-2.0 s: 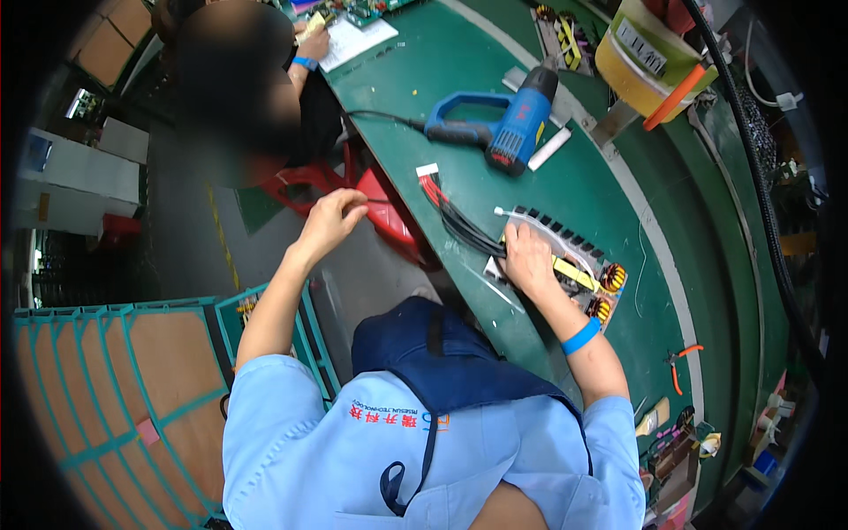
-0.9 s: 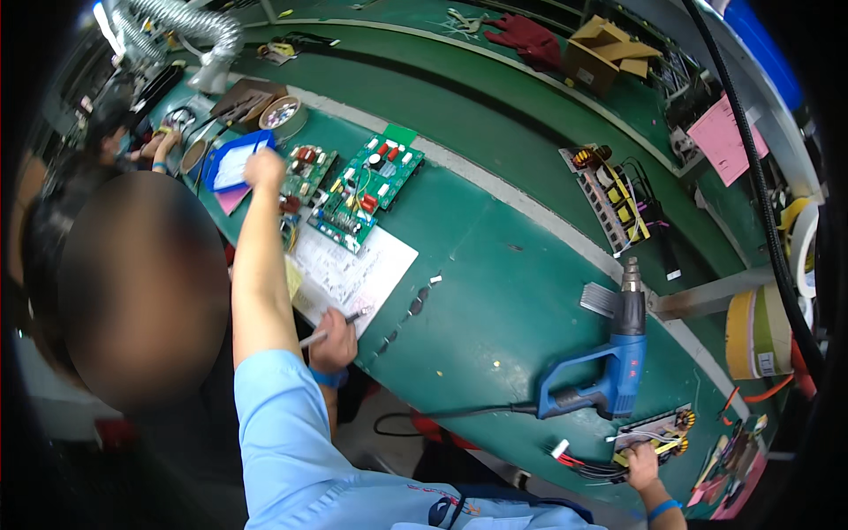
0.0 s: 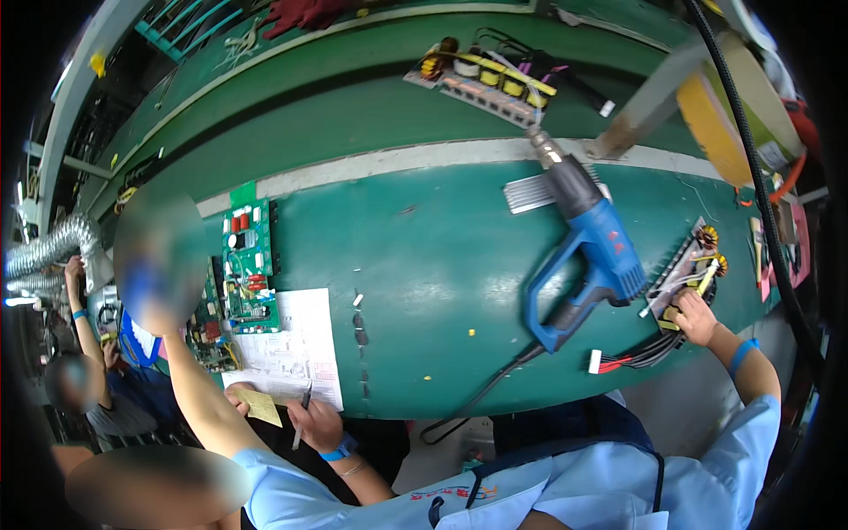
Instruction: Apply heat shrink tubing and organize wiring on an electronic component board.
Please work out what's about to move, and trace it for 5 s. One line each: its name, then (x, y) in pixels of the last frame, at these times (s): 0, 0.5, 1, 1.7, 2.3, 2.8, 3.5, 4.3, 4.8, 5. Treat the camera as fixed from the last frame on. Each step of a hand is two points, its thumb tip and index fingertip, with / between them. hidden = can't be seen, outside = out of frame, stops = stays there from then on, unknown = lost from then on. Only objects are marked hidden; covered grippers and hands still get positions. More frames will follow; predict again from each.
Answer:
circuit board with yellow transformers and black wire bundle: (686, 276) (686, 275) (710, 279) (725, 284) (698, 286) (701, 292) (699, 290) (698, 288) (704, 290) (704, 291)
blue tray of white zip ties: (140, 325) (232, 216) (727, 293) (667, 208) stops
left hand: (176, 303)/(164, 299) (272, 260)/(248, 250) (717, 368)/(725, 366) (679, 224)/(676, 217) (687, 365)/(679, 361) (663, 324)/(662, 323) (664, 326)/(663, 331) (656, 337)/(654, 328) (656, 332)/(653, 329) (659, 331)/(656, 329)
right hand: (677, 324)/(673, 313) (660, 313)/(656, 308) (681, 321)/(683, 316) (702, 311)/(702, 306) (668, 318)/(666, 312) (715, 282)/(713, 250) (692, 310)/(690, 289) (684, 309)/(688, 294) (720, 290)/(714, 265) (727, 272)/(724, 265)

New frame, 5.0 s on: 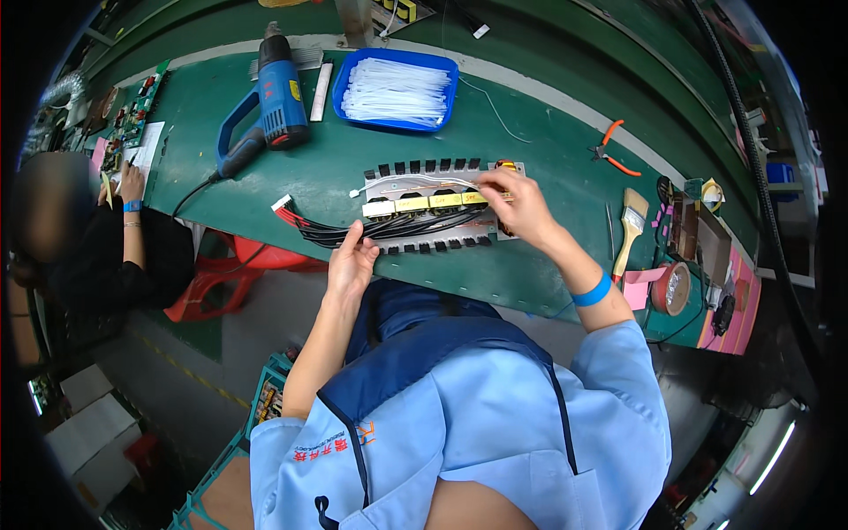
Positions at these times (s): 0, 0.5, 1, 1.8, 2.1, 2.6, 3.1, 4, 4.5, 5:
left hand: (358, 223)/(360, 223) (353, 247)/(363, 240) (367, 277)/(369, 283) (348, 268)/(341, 265) (302, 273)/(294, 259) (317, 273)/(311, 277) (317, 267)/(308, 276) (353, 258)/(345, 269) (356, 253)/(354, 263) (358, 249)/(353, 263)
right hand: (485, 191)/(482, 179) (451, 269)/(449, 256) (420, 233)/(411, 232) (401, 236)/(410, 240) (411, 234)/(419, 234) (421, 237)/(421, 243) (341, 256)/(324, 233) (349, 245)/(348, 232) (426, 256)/(423, 238) (440, 252)/(437, 247)

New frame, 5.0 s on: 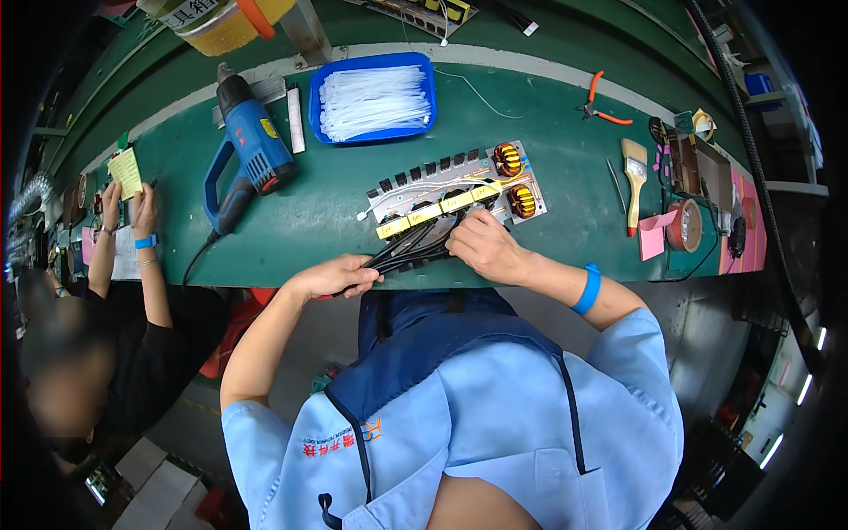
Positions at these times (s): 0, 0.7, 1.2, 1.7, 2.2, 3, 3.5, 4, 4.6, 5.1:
circuit board with yellow transformers and loose wires: (424, 11) (424, 11) (424, 11) (424, 11) (424, 11) (424, 11) (469, 0) (478, 9) (541, 93) (552, 97)
left hand: (380, 271)/(378, 284) (384, 269)/(374, 285) (397, 259)/(387, 273) (409, 261)/(405, 273) (412, 256)/(409, 267) (403, 263)/(385, 273) (404, 275)/(382, 286) (403, 282)/(391, 286) (404, 273)/(383, 281) (411, 263)/(389, 271)
right hand: (460, 252)/(457, 249) (439, 259)/(424, 249) (453, 256)/(440, 247) (492, 225)/(488, 221) (502, 209)/(500, 206) (602, 132)/(601, 110) (500, 18)/(505, 3) (490, 16)/(497, 2) (570, 108)/(560, 84) (392, 104)/(393, 98)

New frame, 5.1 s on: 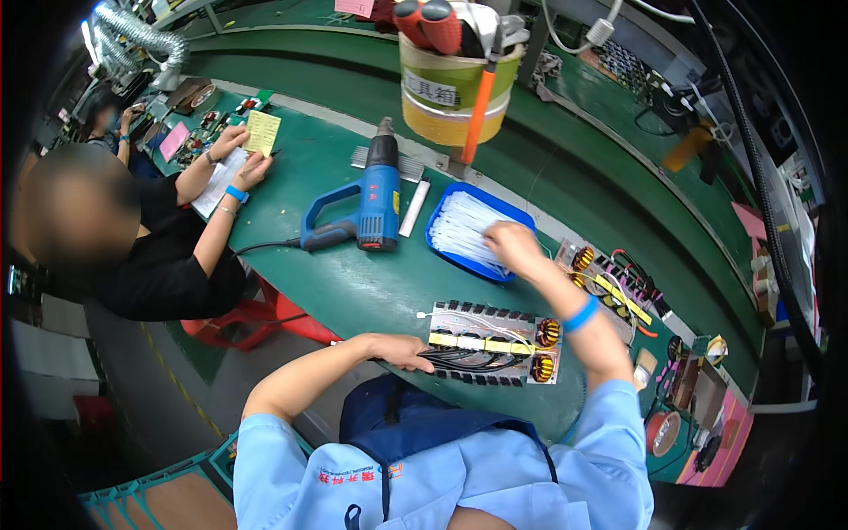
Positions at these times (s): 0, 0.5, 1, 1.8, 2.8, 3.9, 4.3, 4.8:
white zip tie: hidden hidden (437, 304) (442, 329) (428, 393) (437, 366) stops
left hand: (434, 371)/(412, 367) (444, 369)/(429, 367) (448, 370)/(430, 365) (440, 370)/(428, 343) (444, 359)/(425, 367) (436, 361)/(435, 359) stops
right hand: (487, 245)/(490, 240) (459, 221)/(459, 219) (458, 278)/(456, 279) (450, 320)/(450, 322) (434, 340)/(434, 337) (455, 355)/(448, 348) (437, 357)/(439, 357) (440, 353)/(441, 351)

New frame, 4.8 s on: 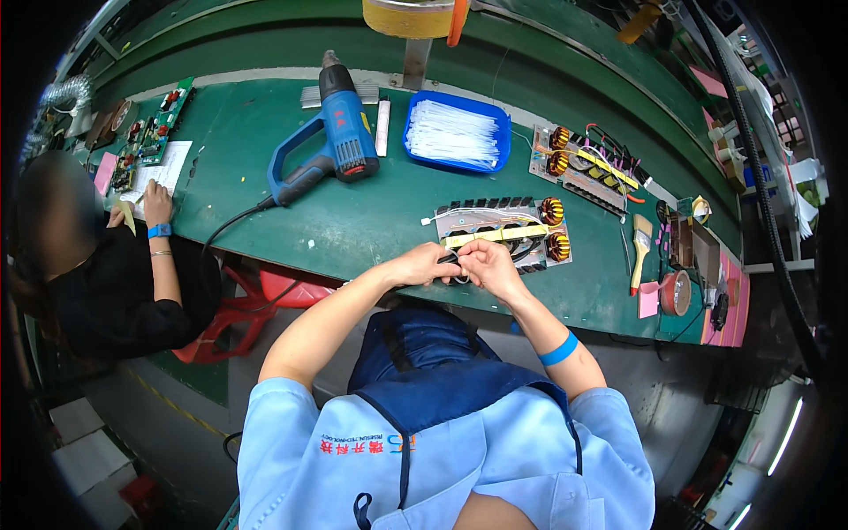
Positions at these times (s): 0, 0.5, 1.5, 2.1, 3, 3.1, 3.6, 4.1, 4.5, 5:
white zip tie: (461, 269) (461, 271) (451, 251) (433, 256) (435, 257) (436, 253) (439, 261) (438, 253) (426, 266) hidden
left hand: (461, 272)/(457, 272) (464, 272)/(453, 273) (456, 282)/(449, 267) (457, 277)/(436, 256) (445, 264)/(438, 257) (447, 264)/(434, 259) (454, 277)/(434, 269) (454, 277)/(436, 253) (439, 272)/(428, 266) (424, 286)/(416, 283)
right hand: (460, 259)/(459, 258) (461, 259)/(460, 258) (451, 251)/(450, 251) (457, 268)/(457, 265) (453, 250)/(455, 250) (451, 249)/(453, 251) (449, 253)/(448, 257) (445, 223)/(442, 234) (433, 255)/(437, 266) (429, 142)/(428, 139)

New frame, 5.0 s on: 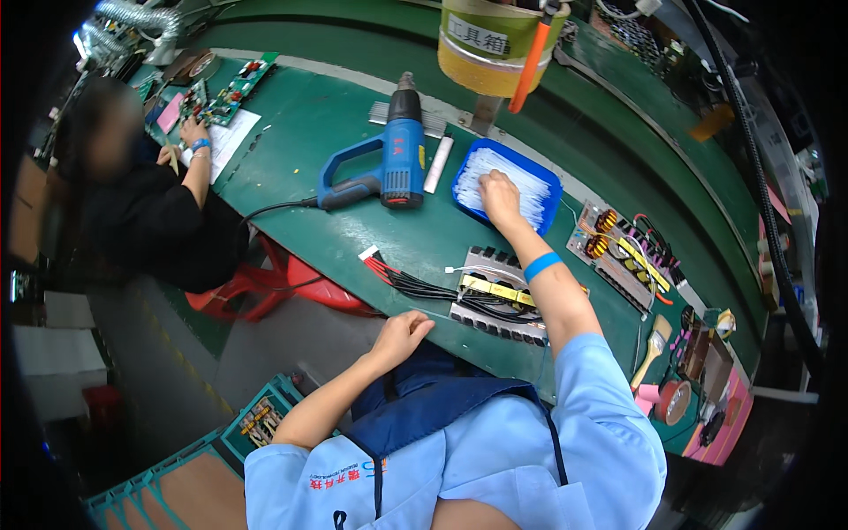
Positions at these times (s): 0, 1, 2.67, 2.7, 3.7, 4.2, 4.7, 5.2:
white zip tie: hidden hidden (555, 304) (550, 304) (442, 281) (433, 271) (428, 267) (439, 261)
left hand: (432, 327)/(426, 321) (355, 250)/(359, 254) (242, 152)/(236, 152) (248, 152)/(245, 150) (424, 312)/(436, 308) (431, 280)/(434, 283) (428, 272)/(431, 276) (439, 271)/(440, 270)
right hand: (483, 190)/(483, 187) (506, 189)/(502, 179) (617, 296)/(609, 311) (604, 292)/(601, 307) (440, 270)/(443, 273) (436, 267)/(439, 264) (433, 269)/(435, 266) (440, 267)/(442, 267)

